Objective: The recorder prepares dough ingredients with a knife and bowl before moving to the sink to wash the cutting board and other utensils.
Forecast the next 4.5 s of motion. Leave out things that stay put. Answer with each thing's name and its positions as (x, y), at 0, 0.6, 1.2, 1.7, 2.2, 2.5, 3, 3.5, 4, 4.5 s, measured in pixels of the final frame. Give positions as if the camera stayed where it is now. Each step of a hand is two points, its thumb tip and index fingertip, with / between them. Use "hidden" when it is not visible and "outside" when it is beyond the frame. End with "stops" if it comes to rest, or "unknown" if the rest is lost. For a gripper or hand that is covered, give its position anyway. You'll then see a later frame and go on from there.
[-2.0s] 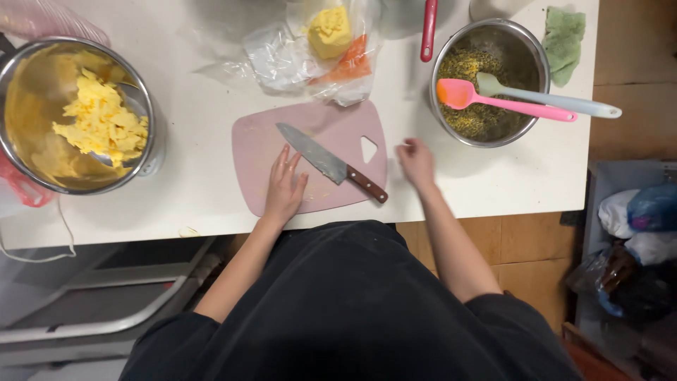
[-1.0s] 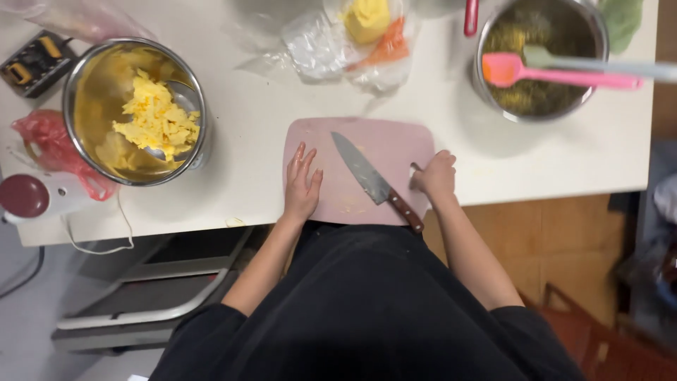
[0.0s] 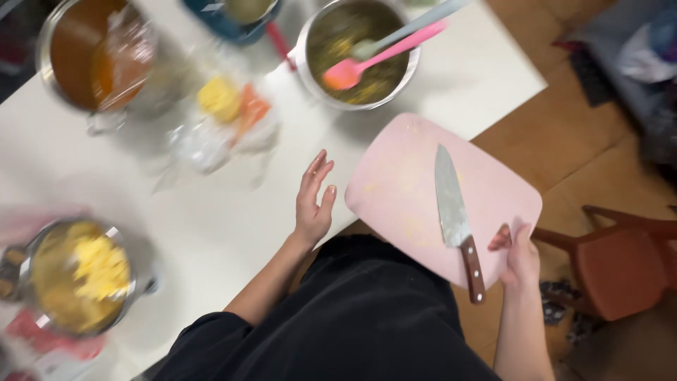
pink cutting board: (439, 201) (623, 64) outside outside outside outside outside stops
wooden-handled knife: (458, 223) (638, 96) outside outside outside outside outside stops
left hand: (331, 187)/(330, 163) (626, 20)/outside outside outside outside outside outside outside outside outside
right hand: (527, 223)/(504, 233) outside outside outside outside outside outside outside outside outside

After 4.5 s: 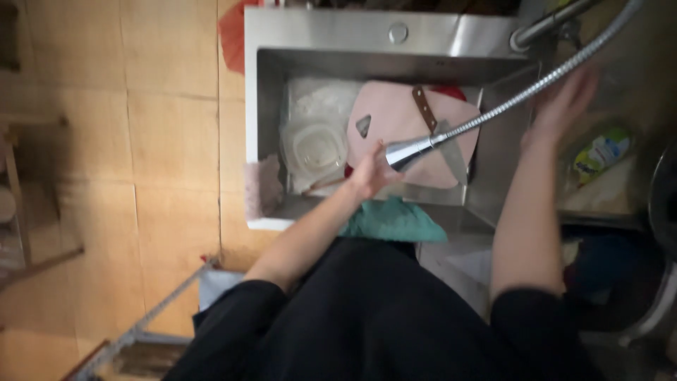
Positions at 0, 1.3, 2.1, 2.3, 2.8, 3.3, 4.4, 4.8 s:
clear plastic container: (314, 150) (312, 84) (623, 176) (584, 132) (580, 107) (580, 107) hidden hidden
large red lid: (447, 92) (447, 92) (447, 92) (447, 92) (447, 92) (436, 102) (592, 98) (592, 98)
wooden chopsticks: (324, 185) (331, 176) (336, 173) (335, 171) hidden hidden (309, 182) (309, 182)
left hand: (381, 142)/(401, 146) (318, 198)/(321, 187) (343, 190)/(343, 180) (348, 185)/(344, 177) (361, 170)/(366, 168) (333, 174)/(335, 170) (359, 167)/(366, 165) (352, 171)/(358, 171)
right hand: (582, 75)/(593, 69) (333, 113)/(331, 112) (631, 223)/(634, 242) (605, 159)/(621, 156) (465, 140)/(477, 132) (435, 99)/(442, 95) (535, 147)/(550, 139) (414, 90)/(431, 85)

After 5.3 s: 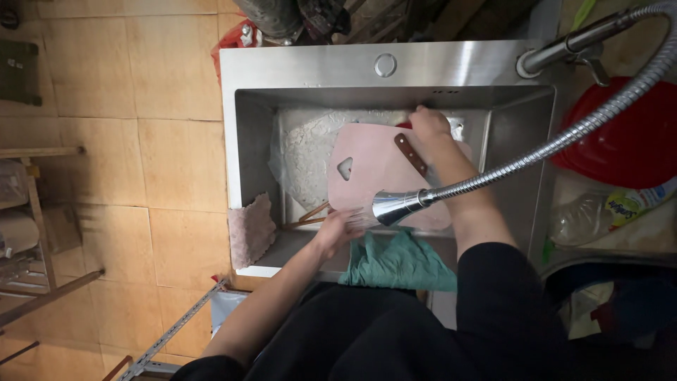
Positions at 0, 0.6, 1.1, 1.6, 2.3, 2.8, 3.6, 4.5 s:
small red lid: (406, 124) (407, 153) (349, 202) (358, 195) (613, 146) (623, 131) (610, 129) (387, 202)
left hand: (350, 212)/(362, 210) (367, 210)/(377, 208) (322, 186)/(334, 179) (331, 197)/(352, 194) (344, 176)/(353, 190) (332, 194)/(339, 197) (335, 194)/(340, 195) (333, 181)/(342, 180)
right hand: (415, 119)/(417, 118) (436, 161)/(437, 150) (362, 220)/(359, 203) (365, 217)/(366, 201) (633, 177)/(666, 162) (559, 157)/(600, 129) outside (404, 207)/(403, 201)

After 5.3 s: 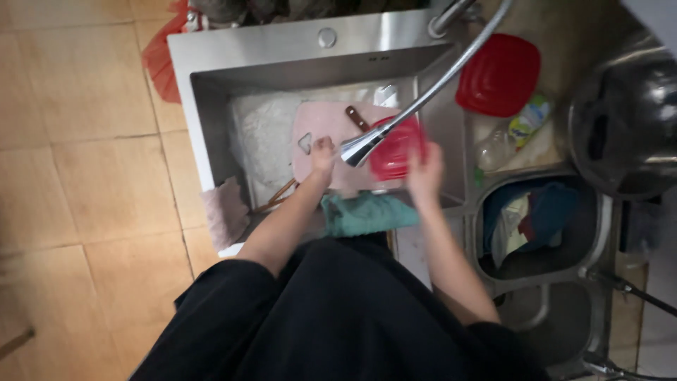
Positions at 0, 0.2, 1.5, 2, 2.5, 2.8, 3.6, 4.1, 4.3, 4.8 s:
small red lid: (396, 148) (501, 90) (496, 74) stops
dark red scrubbing cloth: (309, 191) (309, 191) (309, 191) (313, 201) (302, 153) (308, 162) (290, 150) (319, 148) (336, 140) (338, 140)
left hand: (324, 135)/(327, 137) (326, 142)/(334, 152) (332, 180)/(332, 176) (306, 192)/(314, 184) (307, 168)/(309, 174) (306, 190)/(306, 195) (295, 168)/(292, 165) (313, 142)/(331, 142) (324, 143)/(349, 144) (335, 149)/(348, 146)
right hand: (414, 147)/(419, 143) (517, 104)/(532, 97) (351, 176)/(352, 169) (350, 180)/(350, 176) (338, 173)/(337, 174) (321, 125)/(300, 132) (304, 137)/(289, 144) (315, 146)/(317, 154) (340, 138)/(342, 148) (342, 140)/(346, 140)

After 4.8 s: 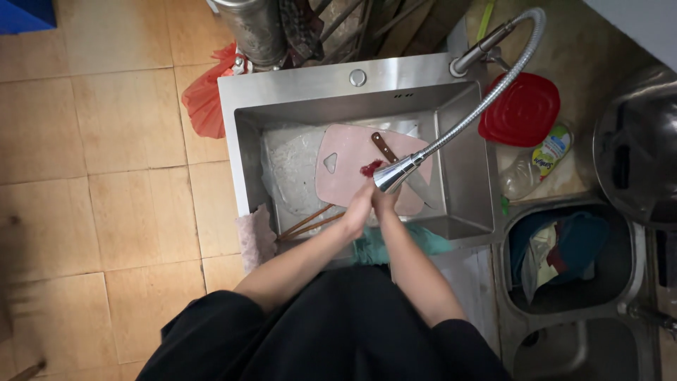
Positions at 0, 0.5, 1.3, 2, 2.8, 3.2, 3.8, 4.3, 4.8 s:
pink cutting board: (372, 169) (372, 169) (372, 169) (372, 169) (372, 169) (383, 171) (430, 184) (462, 181) (498, 165)
wooden-handled knife: (402, 168) (402, 168) (402, 168) (402, 168) (402, 168) (417, 167) (429, 125) stops
dark red scrubbing cloth: (371, 169) (377, 176) (374, 188) (371, 199) (383, 218) (400, 217) (384, 208) (415, 203) (531, 173)
left hand: (371, 177)/(381, 175) (373, 177)/(380, 168) (367, 173)/(375, 173) (381, 198)/(381, 193) (311, 169)/(294, 158) (339, 173)/(329, 179) (375, 186)/(382, 189) (400, 188)/(397, 167) (396, 198)/(389, 165)
right hand: (375, 170)/(377, 170) (377, 178)/(379, 179) (368, 185)/(366, 179) (384, 182)/(380, 182) (386, 198)/(379, 202) (404, 205)/(398, 204) (375, 222)/(389, 190) (407, 223)/(413, 194) (511, 180)/(523, 159)

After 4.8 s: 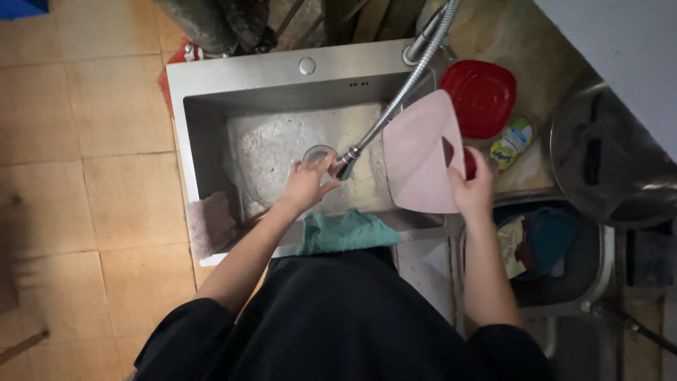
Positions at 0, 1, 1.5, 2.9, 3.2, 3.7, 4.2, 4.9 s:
pink cutting board: (425, 155) (354, 166) (343, 163) (304, 97) (342, 97) (353, 85) (349, 92) (349, 92)
dark red scrubbing cloth: (465, 163) (441, 194) (388, 185) (376, 191) (380, 196) (376, 199) (314, 182) (330, 189)
wooden chopsticks: (257, 216) (257, 216) (257, 216) (257, 216) (257, 216) (257, 216) (257, 216) (263, 190)
left hand: (337, 186)/(330, 152) (314, 181)/(311, 182) (310, 173)/(304, 170) (280, 101)/(280, 91) (290, 125)/(286, 121) (304, 101)/(287, 106) (285, 152)/(268, 141) (292, 210)/(289, 214)
right hand: (450, 170)/(464, 148) (432, 195)/(449, 179) (381, 179)/(386, 172) (370, 188)/(374, 178) (374, 195)/(380, 184) (369, 197)/(375, 187) (306, 169)/(307, 172) (335, 168)/(331, 179)

